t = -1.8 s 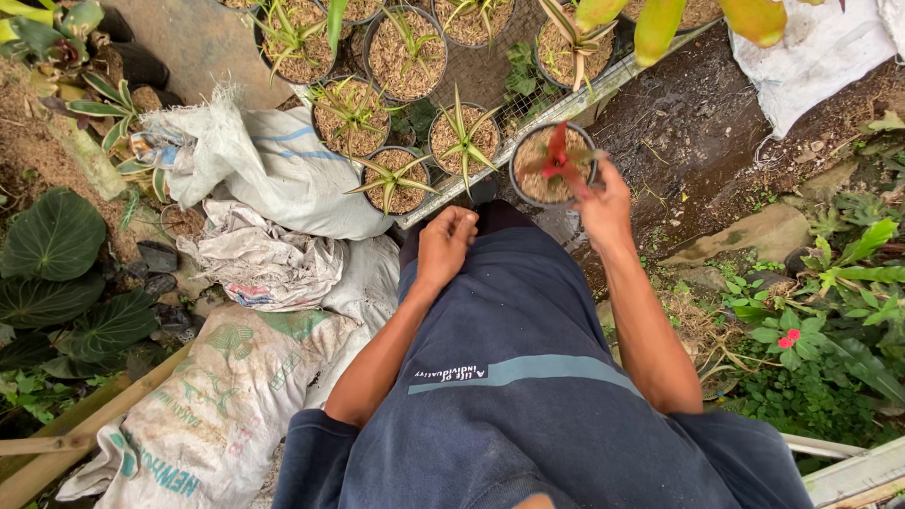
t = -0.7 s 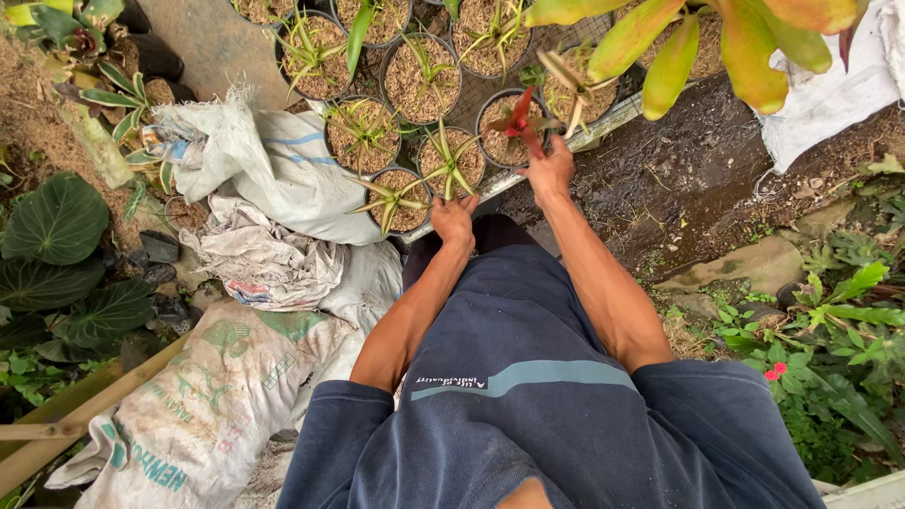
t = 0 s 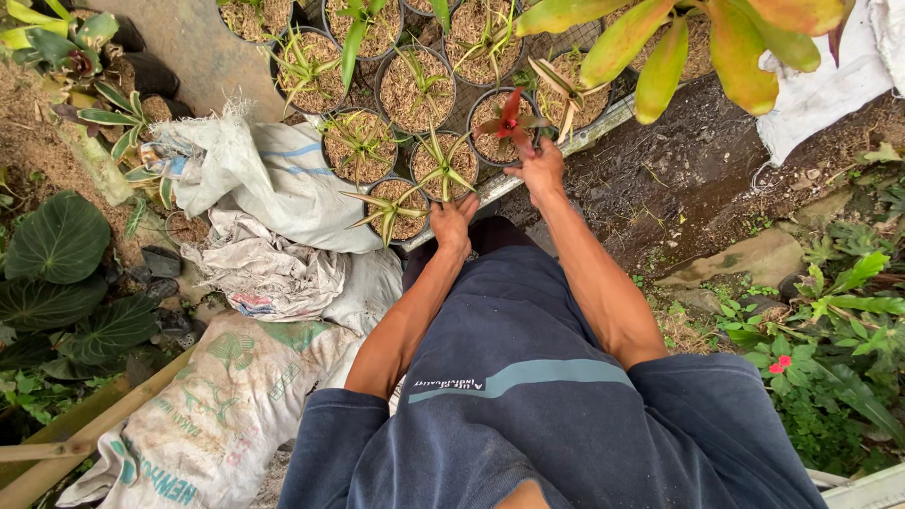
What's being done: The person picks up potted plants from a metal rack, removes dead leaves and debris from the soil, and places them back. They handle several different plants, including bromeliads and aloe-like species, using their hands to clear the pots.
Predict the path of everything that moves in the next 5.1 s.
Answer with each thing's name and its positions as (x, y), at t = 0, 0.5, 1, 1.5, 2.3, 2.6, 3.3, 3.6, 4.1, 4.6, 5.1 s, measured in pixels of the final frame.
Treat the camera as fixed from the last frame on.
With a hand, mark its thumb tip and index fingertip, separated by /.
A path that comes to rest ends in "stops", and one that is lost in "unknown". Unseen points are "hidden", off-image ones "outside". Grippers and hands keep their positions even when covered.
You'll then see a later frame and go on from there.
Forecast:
black pot with cream-striped plant: (571, 91) (571, 91) (571, 91) (571, 91) (570, 187) (458, 256) (337, 303) (318, 312) (310, 299) (296, 301) (294, 300)
clump of thin green weeds: hidden hidden hidden hidden (574, 159) (447, 236) (319, 291) (301, 302) (297, 293) (288, 292) (281, 289)
left hand: (445, 194)/(446, 187) (446, 198)/(450, 194) (443, 196)/(452, 192) (442, 205)/(461, 208) (477, 199)/(478, 183) (435, 255)/(431, 216) (313, 307)/(323, 294) (298, 319)/(305, 295) (290, 307)/(296, 284) (276, 307)/(278, 276) (271, 304)/(281, 280)
right hand: (519, 151)/(520, 133) (526, 157)/(523, 152) (522, 163)/(522, 141) (569, 138)/(562, 133) (598, 205)/(589, 206) (502, 259)/(497, 253) (349, 336)/(342, 322) (329, 337)/(317, 335) (331, 305)/(320, 303) (303, 314)/(287, 316) (304, 307)/(299, 306)

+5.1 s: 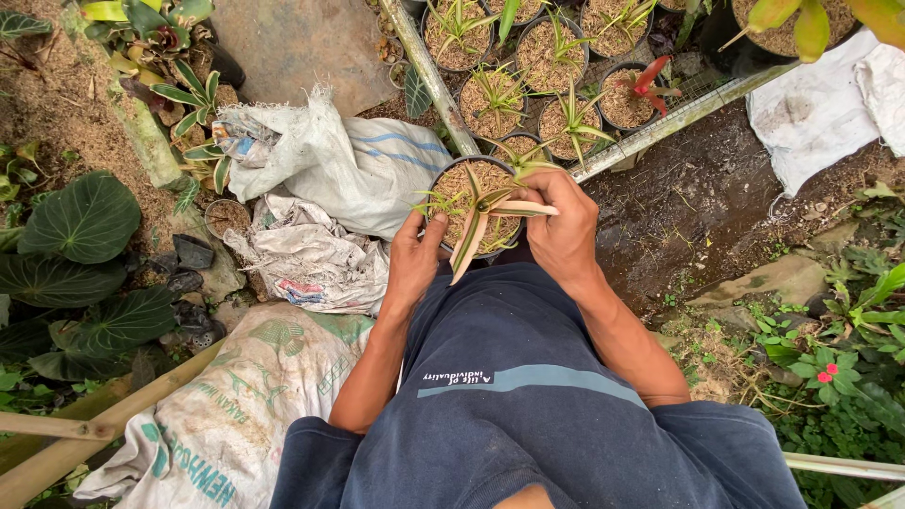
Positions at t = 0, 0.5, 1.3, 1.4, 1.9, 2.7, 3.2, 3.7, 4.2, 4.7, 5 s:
black pot with cream-striped plant: (477, 206) (535, 183) (627, 160) (633, 160) (634, 152) (660, 142) (662, 139) (657, 140) (655, 145) (660, 145) (669, 148)
clump of thin green weeds: (448, 205) (500, 180) (591, 157) (599, 156) (597, 155) (624, 148) (625, 146) (629, 153) (624, 154) (629, 155) (639, 160)
left hand: (441, 216)/(444, 199) (495, 192)/(502, 184) (594, 170)/(588, 161) (600, 169)/(590, 157) (599, 167)/(580, 153) (626, 162)/(602, 141) (629, 162)/(604, 141) (626, 165)/(598, 143) (624, 169)/(598, 148) (624, 171)/(599, 150) (634, 171)/(610, 148)
right hand: (528, 186)/(526, 184) (693, 219)/(707, 202) (675, 196)/(673, 183) (687, 195)/(681, 182) (715, 170)/(711, 161) (714, 175)/(716, 174) (724, 160)/(727, 146) (686, 175)/(689, 161) (718, 160)/(723, 151) (781, 156)/(790, 144) (716, 171)/(724, 157)

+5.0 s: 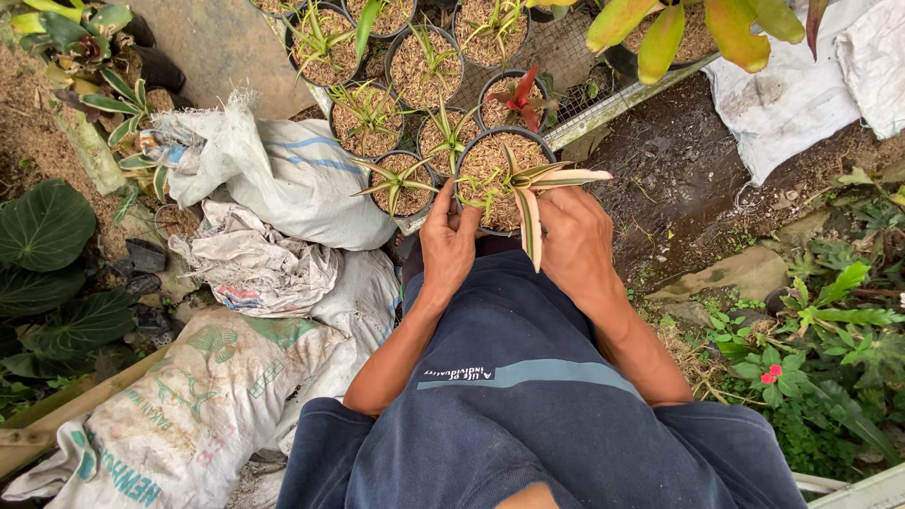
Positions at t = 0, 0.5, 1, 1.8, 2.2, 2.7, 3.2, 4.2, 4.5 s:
black pot with cream-striped plant: (506, 180) (501, 177) (505, 177) (502, 178) (498, 179) (491, 185) (497, 190) (471, 253) (472, 268)
clump of thin green weeds: (484, 189) (476, 185) (477, 183) (479, 189) (471, 184) (459, 188) (466, 193) (454, 232) (463, 247)
left hand: (474, 203)/(458, 176) (470, 199)/(455, 173) (471, 197)/(459, 172) (472, 200)/(454, 175) (466, 201)/(457, 175) (458, 205)/(446, 180) (463, 207)/(449, 181) (442, 229)/(453, 213) (451, 246)/(465, 228)
right hand: (522, 215)/(526, 201) (548, 193)/(552, 190) (510, 217)/(511, 202) (502, 221)/(497, 205) (538, 201)/(535, 196) (629, 203)/(630, 188) (526, 217)/(527, 211) (554, 244)/(548, 230) (500, 289)/(500, 272)

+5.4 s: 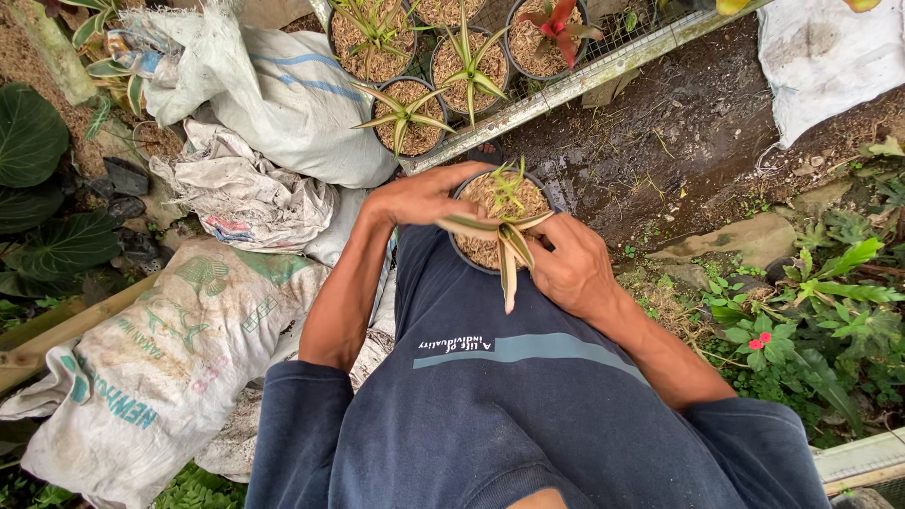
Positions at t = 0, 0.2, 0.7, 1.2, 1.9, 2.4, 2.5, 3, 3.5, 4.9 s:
black pot with cream-striped plant: (501, 221) (506, 218) (504, 220) (509, 222) (513, 234) (514, 240) (516, 243) (516, 248) (518, 243) (516, 231)
clump of thin green weeds: (508, 188) (521, 181) (514, 189) (522, 196) (526, 215) (527, 221) (527, 222) (529, 232) (528, 227) (522, 220)
left hand: (477, 215)/(491, 164) (483, 194)/(500, 166) (484, 206)/(501, 170) (489, 210)/(516, 174) (493, 225)/(533, 186) (493, 231)/(531, 191) (496, 234)/(533, 195) (508, 231)/(534, 201) (511, 230)/(532, 196) (513, 219)/(542, 183)
right hand: (531, 249)/(518, 238) (524, 252)/(514, 249) (555, 231)/(557, 223) (555, 259)/(526, 247) (553, 227)/(554, 215) (576, 218)/(580, 213) (561, 230)/(564, 222) (552, 227)/(541, 220) (550, 226)/(546, 217) (525, 211)/(523, 201)

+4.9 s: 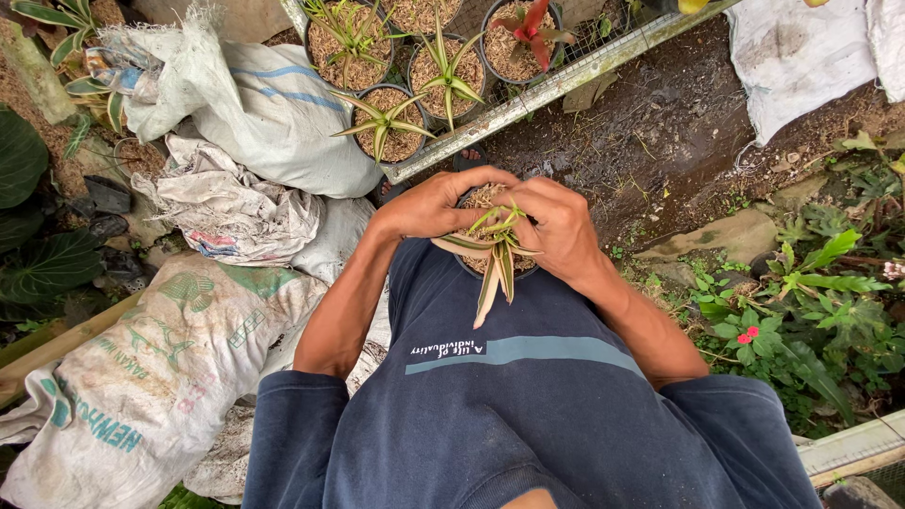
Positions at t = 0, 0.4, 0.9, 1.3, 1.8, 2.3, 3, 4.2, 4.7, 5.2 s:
clump of thin green weeds: (501, 219) (537, 224) (701, 184) hidden hidden hidden hidden hidden hidden hidden
left hand: (493, 219)/(519, 183) (498, 215)/(510, 191) (493, 211)/(515, 188) (495, 217)/(519, 186) (495, 217)/(515, 194) (499, 222)/(521, 197) (489, 227)/(515, 206) (486, 223)/(515, 203) (487, 224)/(516, 206) (493, 211)/(510, 166)
right hand: (504, 210)/(501, 200) (527, 207)/(518, 200) (681, 188)/(698, 165) (525, 217)/(523, 202) (532, 225)/(513, 207) (521, 227)/(512, 214) (645, 189)/(634, 183) (574, 205)/(576, 204) (534, 215)/(538, 204) (561, 198)/(564, 162)

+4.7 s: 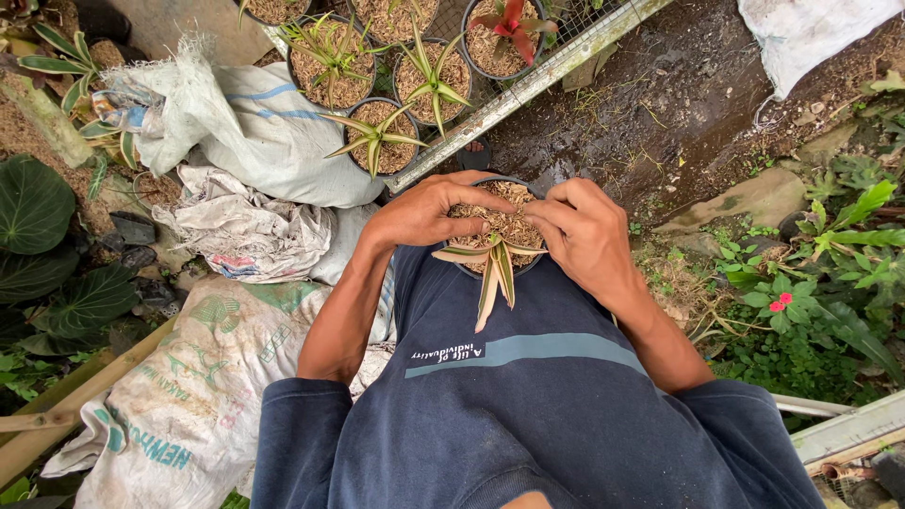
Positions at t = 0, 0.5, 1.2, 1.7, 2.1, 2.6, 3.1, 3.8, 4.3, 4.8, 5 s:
black pot with cream-striped plant: (496, 229) (495, 230) (483, 225) (459, 215) (430, 208) (383, 223) (348, 249) (353, 257) (380, 197) (517, 138) (591, 90)
left hand: (484, 232)/(512, 211) (488, 220)/(501, 172) (478, 194)/(480, 169) (451, 239)/(414, 172) (443, 246)/(371, 181) (357, 241)/(320, 186) (328, 245)/(319, 215) (321, 232)/(325, 208) (352, 195)/(339, 163) (496, 134)/(474, 99) (530, 108)/(518, 92)
right hand: (530, 220)/(533, 208) (557, 198)/(556, 162) (512, 193)/(498, 171) (481, 231)/(473, 169) (454, 211)/(443, 152) (396, 216)/(394, 184) (377, 215)/(370, 194) (359, 221)/(354, 201) (403, 198)/(413, 168) (554, 129)/(552, 118) (632, 79)/(636, 69)

